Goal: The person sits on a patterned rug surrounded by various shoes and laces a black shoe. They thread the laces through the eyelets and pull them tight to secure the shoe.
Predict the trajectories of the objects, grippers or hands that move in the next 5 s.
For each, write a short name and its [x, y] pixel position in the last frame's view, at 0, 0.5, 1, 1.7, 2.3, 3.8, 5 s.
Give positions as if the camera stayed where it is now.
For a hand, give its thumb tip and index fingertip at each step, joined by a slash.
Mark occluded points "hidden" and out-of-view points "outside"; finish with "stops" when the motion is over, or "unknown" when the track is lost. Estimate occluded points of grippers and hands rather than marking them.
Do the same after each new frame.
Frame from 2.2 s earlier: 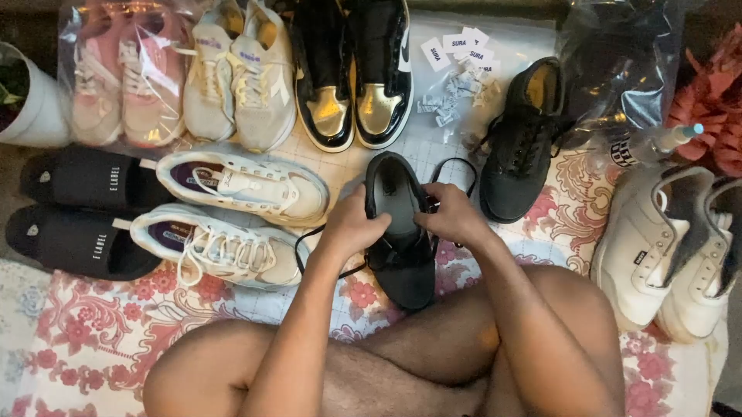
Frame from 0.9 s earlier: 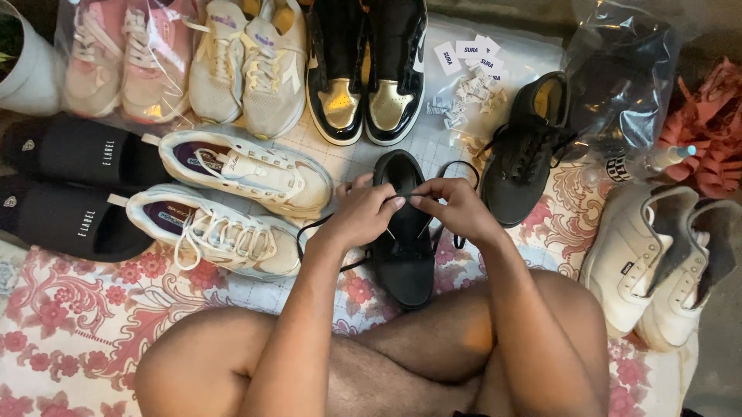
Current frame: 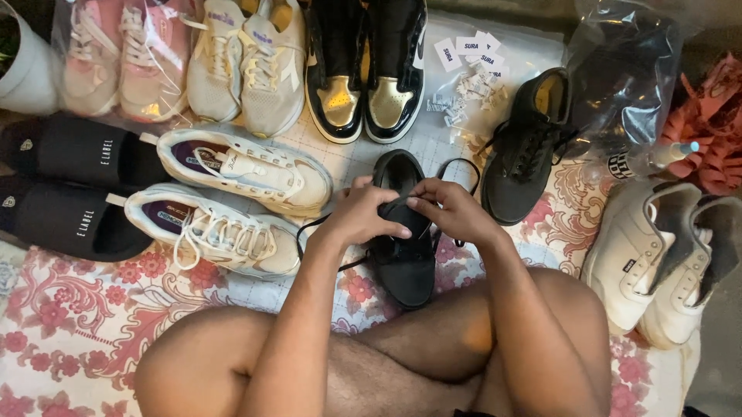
left hand: [410, 236]/[397, 208] [403, 217]/[388, 225] [405, 191]/[381, 226] [402, 193]/[395, 216] [395, 190]/[383, 212] [402, 190]/[400, 208] [384, 190]/[378, 174]
right hand: [412, 200]/[408, 202] [414, 216]/[409, 204] [420, 196]/[410, 204] [418, 195]/[417, 211] [419, 197]/[419, 212] [420, 198]/[420, 212] [404, 203]/[405, 188]

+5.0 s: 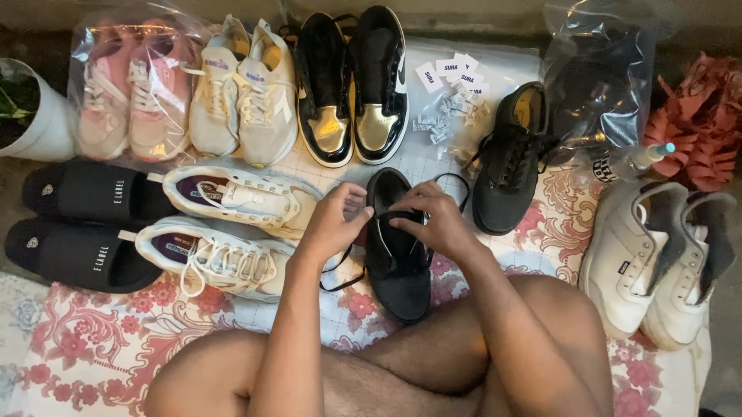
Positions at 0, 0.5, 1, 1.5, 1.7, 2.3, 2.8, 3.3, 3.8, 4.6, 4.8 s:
black shoelace: [401, 270] [401, 270] [401, 270] [401, 270] [401, 270] [401, 270] [406, 268] [401, 266] [403, 268] [414, 270] [416, 256]
left hand: [372, 210]/[365, 195] [373, 233]/[384, 206] [394, 228]/[378, 176] [392, 227]/[356, 181] [397, 228]/[357, 177] [381, 226]/[359, 200] [398, 275]/[387, 269] [389, 250]/[379, 270] [388, 285]/[390, 296] [373, 350]/[383, 354] [326, 313]/[344, 316]
right hand: [391, 221]/[391, 206] [406, 233]/[402, 190] [401, 238]/[417, 173] [396, 241]/[410, 186] [389, 231]/[404, 182] [404, 242]/[429, 231] [410, 268]/[418, 265] [415, 262]/[428, 276] [412, 276]/[424, 287] [476, 317]/[482, 315] [535, 272]/[510, 291]

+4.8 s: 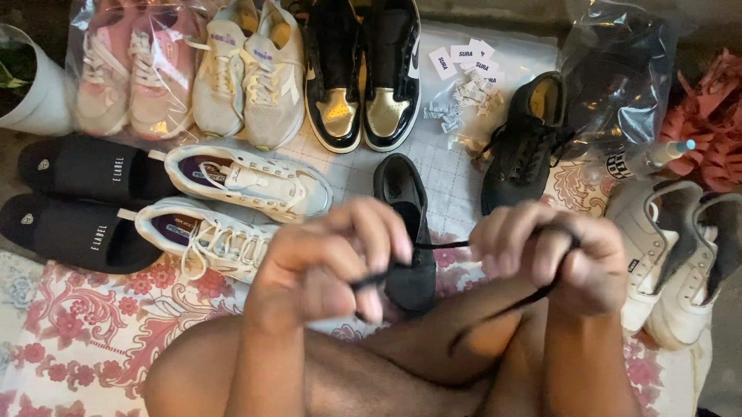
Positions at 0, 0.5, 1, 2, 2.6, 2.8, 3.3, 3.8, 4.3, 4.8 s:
black canvas sneaker: [409, 232] [409, 232] [406, 234] [430, 231] [428, 229] [427, 232] [421, 233] stops
black shoelace: [441, 246] [425, 224] [412, 251] [432, 241] [418, 250] [418, 250] [423, 250] [423, 249] [426, 249] [426, 241]
left hand: [350, 303]/[367, 307] [366, 222]/[338, 222] [394, 267]/[381, 257] [427, 257]/[407, 238] [405, 264]/[405, 249] [408, 260]/[410, 248] [409, 252]/[415, 246] [405, 244]/[407, 240] [406, 243]/[403, 244] [391, 250]/[380, 255]
right hand: [571, 266]/[538, 286] [437, 189]/[452, 195] [431, 241]/[430, 225] [438, 257]/[454, 259] [427, 252]/[414, 234] [424, 246]/[419, 240] [435, 244]/[442, 255] [447, 240]/[458, 255] [452, 245]/[467, 261] [450, 223]/[451, 233]

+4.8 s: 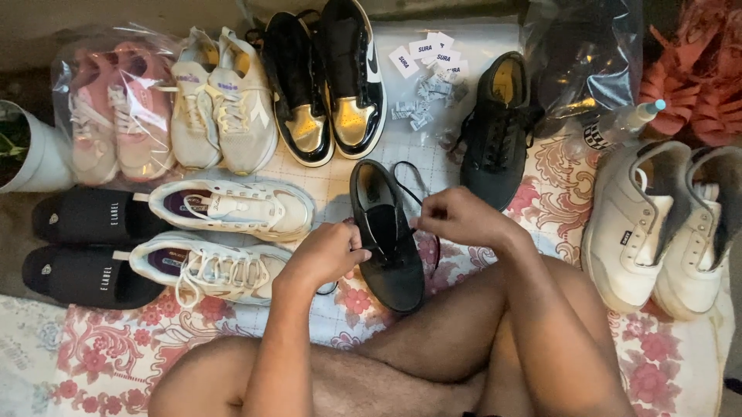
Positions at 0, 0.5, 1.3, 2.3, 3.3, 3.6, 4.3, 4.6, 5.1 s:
black shoelace: [400, 241] [395, 253] [385, 254] hidden [411, 248] [406, 259] [418, 251] [412, 246] [391, 237]
left hand: [365, 255]/[356, 261] [354, 238]/[354, 252] [361, 205]/[364, 222] unknown
right hand: [421, 220]/[425, 230] [447, 229]/[457, 233] [379, 251]/[383, 232] [392, 231]/[390, 231] [426, 246]/[422, 243] [434, 258]/[426, 252] [400, 251]/[398, 247] [423, 227]/[423, 224] [440, 196]/[438, 194]

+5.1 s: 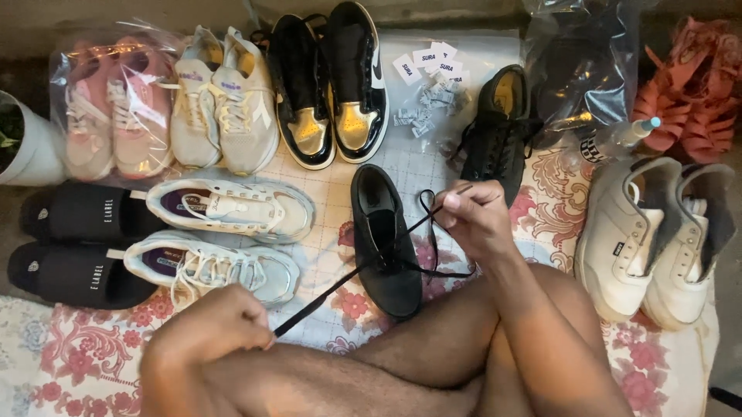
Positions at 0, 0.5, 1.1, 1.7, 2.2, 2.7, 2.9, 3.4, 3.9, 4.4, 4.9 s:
black canvas sneaker: [385, 241] [385, 241] [385, 241] [378, 249] [373, 257] [383, 265] [386, 267] [388, 262] [389, 260] stops
black shoelace: [394, 243] [383, 244] [408, 251] [388, 233] [401, 257] [410, 257] [410, 258] [410, 251] [406, 252] [398, 253] [381, 279]
left hand: [267, 342]/[252, 347] [233, 349]/[233, 348] [391, 231]/[395, 214] [378, 227]/[376, 244] [367, 247]/[378, 241] [383, 266]/[391, 252] [386, 269]/[395, 254] [387, 268]/[400, 253] [386, 265]/[395, 247] [383, 261]/[393, 255] [341, 269]/[351, 268]
right hand: [444, 204]/[442, 202] [412, 206]/[415, 204] [396, 228]/[403, 215] [389, 233]/[383, 215] [418, 238]/[415, 230] [420, 248]/[417, 237] [418, 247]/[415, 235] [418, 243]/[417, 232] [410, 244]/[412, 234] [395, 247]/[399, 239] [397, 254]/[397, 249]

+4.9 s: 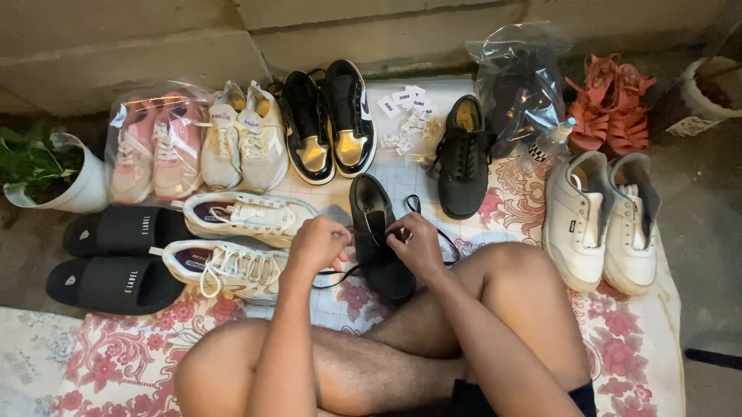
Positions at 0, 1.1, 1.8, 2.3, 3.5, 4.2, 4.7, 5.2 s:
black shoelace: [379, 254] [423, 224] [406, 229] [406, 231] [404, 250] [406, 248] [408, 230] [407, 229]
left hand: [347, 242]/[354, 244] [345, 248]/[347, 249] [263, 284]/[267, 286] [355, 237]/[358, 222] [387, 231]/[386, 229] [381, 234]/[378, 237] [378, 234]/[377, 240] [352, 246]/[351, 252]
right hand: [391, 235]/[390, 230] [519, 176]/[515, 207] [443, 194]/[455, 212] [415, 210]/[414, 211] [395, 226]/[397, 231] [404, 225]/[401, 223] [431, 193]/[428, 195] [415, 202]/[413, 202]

